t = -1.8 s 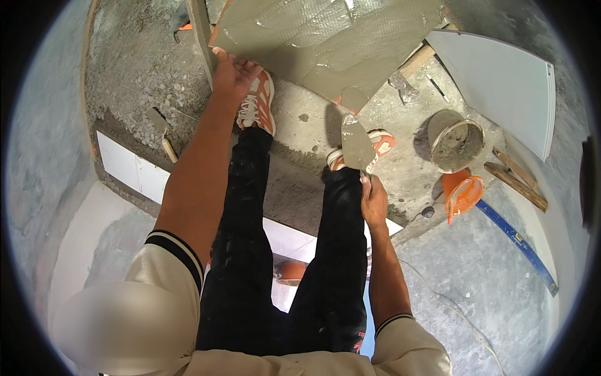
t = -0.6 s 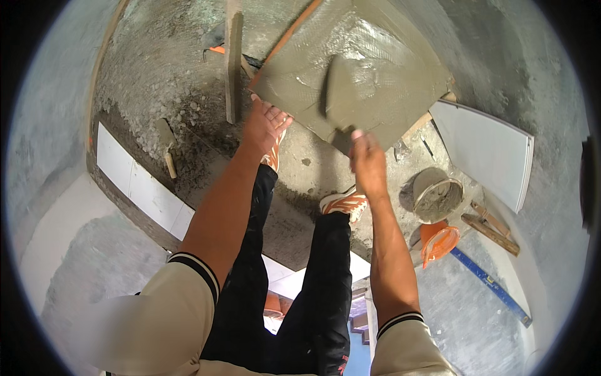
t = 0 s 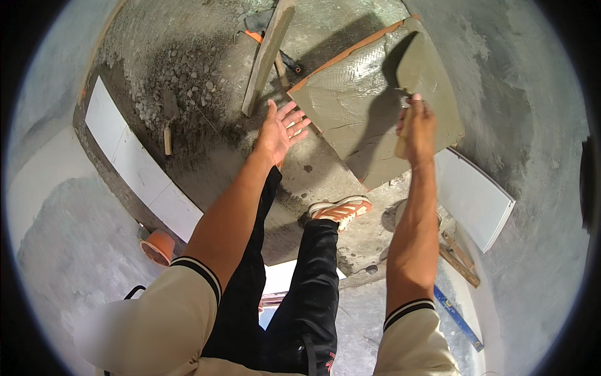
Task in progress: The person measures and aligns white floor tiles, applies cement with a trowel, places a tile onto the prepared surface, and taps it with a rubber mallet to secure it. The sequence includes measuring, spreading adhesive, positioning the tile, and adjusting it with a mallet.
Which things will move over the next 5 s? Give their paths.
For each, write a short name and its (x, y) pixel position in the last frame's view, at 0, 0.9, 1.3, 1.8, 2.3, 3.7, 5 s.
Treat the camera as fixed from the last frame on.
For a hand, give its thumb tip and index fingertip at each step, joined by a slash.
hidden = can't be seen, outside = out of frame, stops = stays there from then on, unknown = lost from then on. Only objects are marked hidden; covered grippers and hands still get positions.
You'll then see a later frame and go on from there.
large pointed trowel with wooden handle: (418, 80) (322, 132) (434, 115) (334, 187) (327, 184) (372, 204) (346, 191)
left hand: (270, 99)/(295, 105) (253, 101)/(285, 103) (233, 143)/(249, 150) (259, 179)/(258, 176) (263, 181)/(258, 177) (264, 179)/(257, 183) (272, 179)/(263, 183)
right hand: (412, 93)/(400, 103) (330, 157)/(339, 155) (426, 133)/(429, 140) (343, 211)/(340, 213) (315, 201)/(311, 204) (368, 224)/(362, 222) (342, 210)/(333, 212)

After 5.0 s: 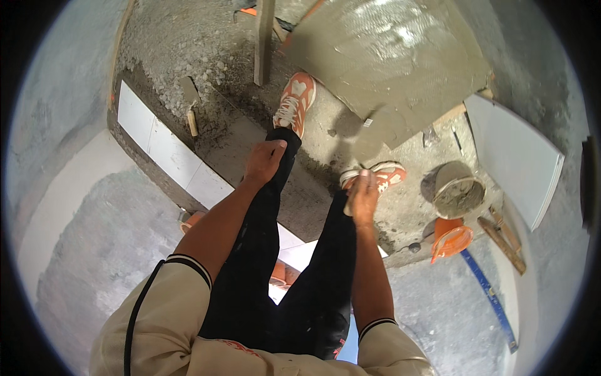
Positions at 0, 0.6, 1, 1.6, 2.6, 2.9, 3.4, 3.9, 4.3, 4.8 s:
large pointed trowel with wooden handle: (368, 150) (236, 45) outside outside outside outside (305, 53) (459, 205) (470, 208) (450, 196)
left hand: (285, 143)/(280, 149) (266, 137)/(274, 143) (250, 143)/(259, 145) (239, 135)/(250, 137) (230, 135)/(243, 137) (222, 131)/(236, 134) (217, 133)/(227, 135) (256, 122)/(259, 123) (286, 102)/(288, 104) (271, 129)/(269, 128)
right hand: (363, 172)/(356, 175) (309, 69)/(325, 74) outside (443, 33)/(444, 20) outside (363, 21)/(367, 40) (352, 105)/(357, 109) (428, 212)/(433, 215) (448, 210)/(452, 209) (419, 199)/(424, 209)

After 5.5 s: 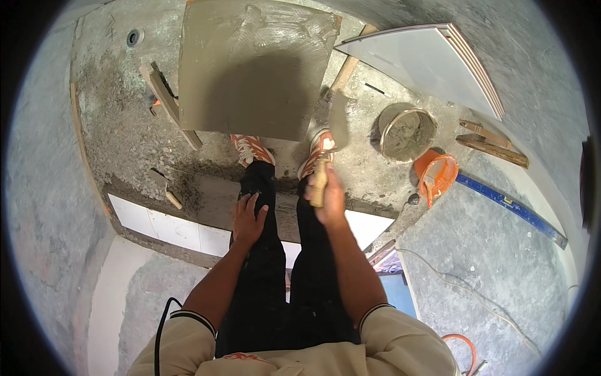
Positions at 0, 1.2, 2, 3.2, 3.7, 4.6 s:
white floor tile with cement-coated back: (256, 66) (256, 66) (256, 68) (240, 106) (233, 41) (140, 204)
large pointed trowel with wooden handle: (335, 133) (402, 153) (379, 143) (379, 143) (379, 143) hidden
left hand: (265, 208)/(255, 195) (255, 197)/(248, 188) (181, 70)/(189, 71) (156, 133)/(162, 126) (152, 116)/(149, 110) (186, 245)/(195, 238)
right hand: (333, 164)/(319, 167) (395, 175)/(403, 177) (330, 81)/(328, 76) (334, 22)/(337, 25) (335, 0)/outside (80, 171)/(78, 141)

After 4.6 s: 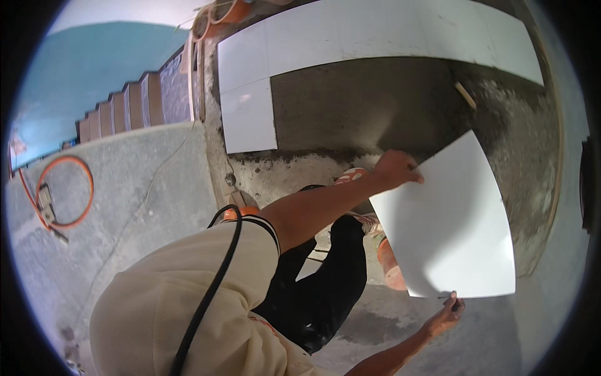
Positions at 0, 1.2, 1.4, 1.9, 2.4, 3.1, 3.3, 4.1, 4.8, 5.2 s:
white floor tile with cement-coated back: (451, 226) (315, 112) (315, 107) (312, 113) (313, 112) (316, 114) (317, 113) (315, 112) stops
left hand: (419, 183)/(412, 170) (280, 120)/(276, 126) (279, 115)/(276, 122) (276, 115)/(272, 121) (274, 116)/(271, 120) (278, 117)/(276, 120) (279, 115)/(276, 120) (278, 112)/(275, 118) (276, 107)/(277, 115) (276, 105)/(277, 115)
right hand: (453, 294)/(450, 299) (360, 108)/(367, 108) (358, 103)/(366, 103) (360, 101)/(366, 100) (358, 103)/(366, 102) (357, 108)/(364, 109) (358, 109)/(365, 109) (357, 106)/(364, 106) (356, 105)/(365, 104) (361, 104)/(370, 103)

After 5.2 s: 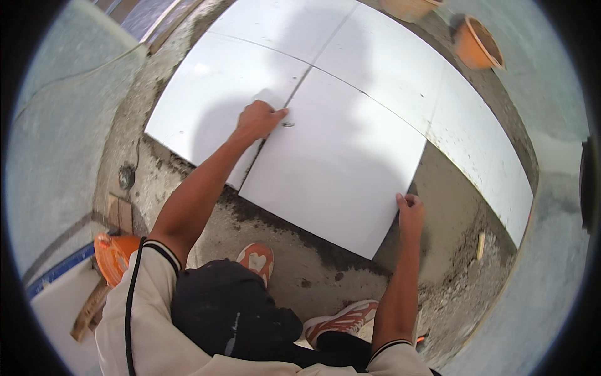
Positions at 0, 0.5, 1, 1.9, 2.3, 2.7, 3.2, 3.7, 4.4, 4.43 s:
left hand: (285, 112)/(270, 127) (280, 109)/(268, 125) (288, 103)/(269, 123) (285, 110)/(268, 125) (282, 112)/(269, 127) (288, 108)/(276, 127) (286, 111)/(274, 126) (283, 117)/(262, 130) (230, 85)/(222, 83) (223, 76)/(216, 75)
right hand: (398, 195)/(403, 198) (398, 192)/(403, 195) (401, 190)/(406, 194) (401, 191)/(407, 194) (400, 191)/(406, 194) (402, 190)/(408, 194) (400, 193)/(405, 196) (414, 204)/(422, 205) (409, 356)/(408, 357) (405, 357)/(404, 357)

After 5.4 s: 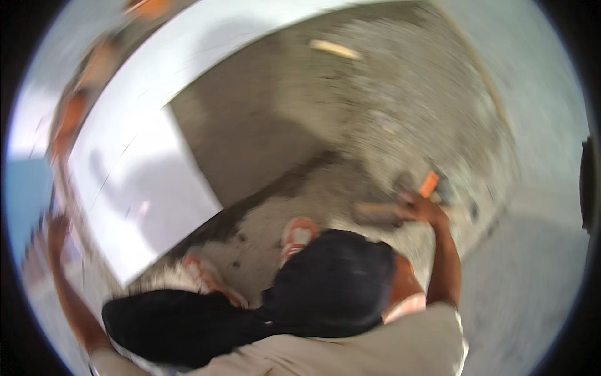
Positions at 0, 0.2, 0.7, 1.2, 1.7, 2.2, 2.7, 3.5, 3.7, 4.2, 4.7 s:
rubber mallet with wooden handle: hidden hidden hidden (429, 136) (189, 163) (194, 169) (194, 156) (172, 169) (176, 169) (180, 196) (183, 195)
long wooden plank: (385, 212) (448, 206) hidden hidden hidden hidden hidden hidden hidden hidden hidden
left hand: (76, 227)/(74, 220) (100, 225)/(100, 222) (140, 229)/(137, 223) (179, 210)/(168, 193) (193, 204)/(168, 194) (194, 204)/(168, 194) (190, 203)/(168, 195) (198, 226)/(180, 215) (215, 245)/(196, 229) stops
right hand: (403, 214)/(407, 206) (445, 239)/(450, 236) (435, 211)/(439, 216) (413, 155)/(418, 160) (193, 183)/(205, 176) (195, 191)/(206, 186) (198, 183)/(210, 176) (181, 193)/(192, 184) (182, 202)/(193, 193) (189, 217)/(198, 210) (194, 211)/(202, 200)

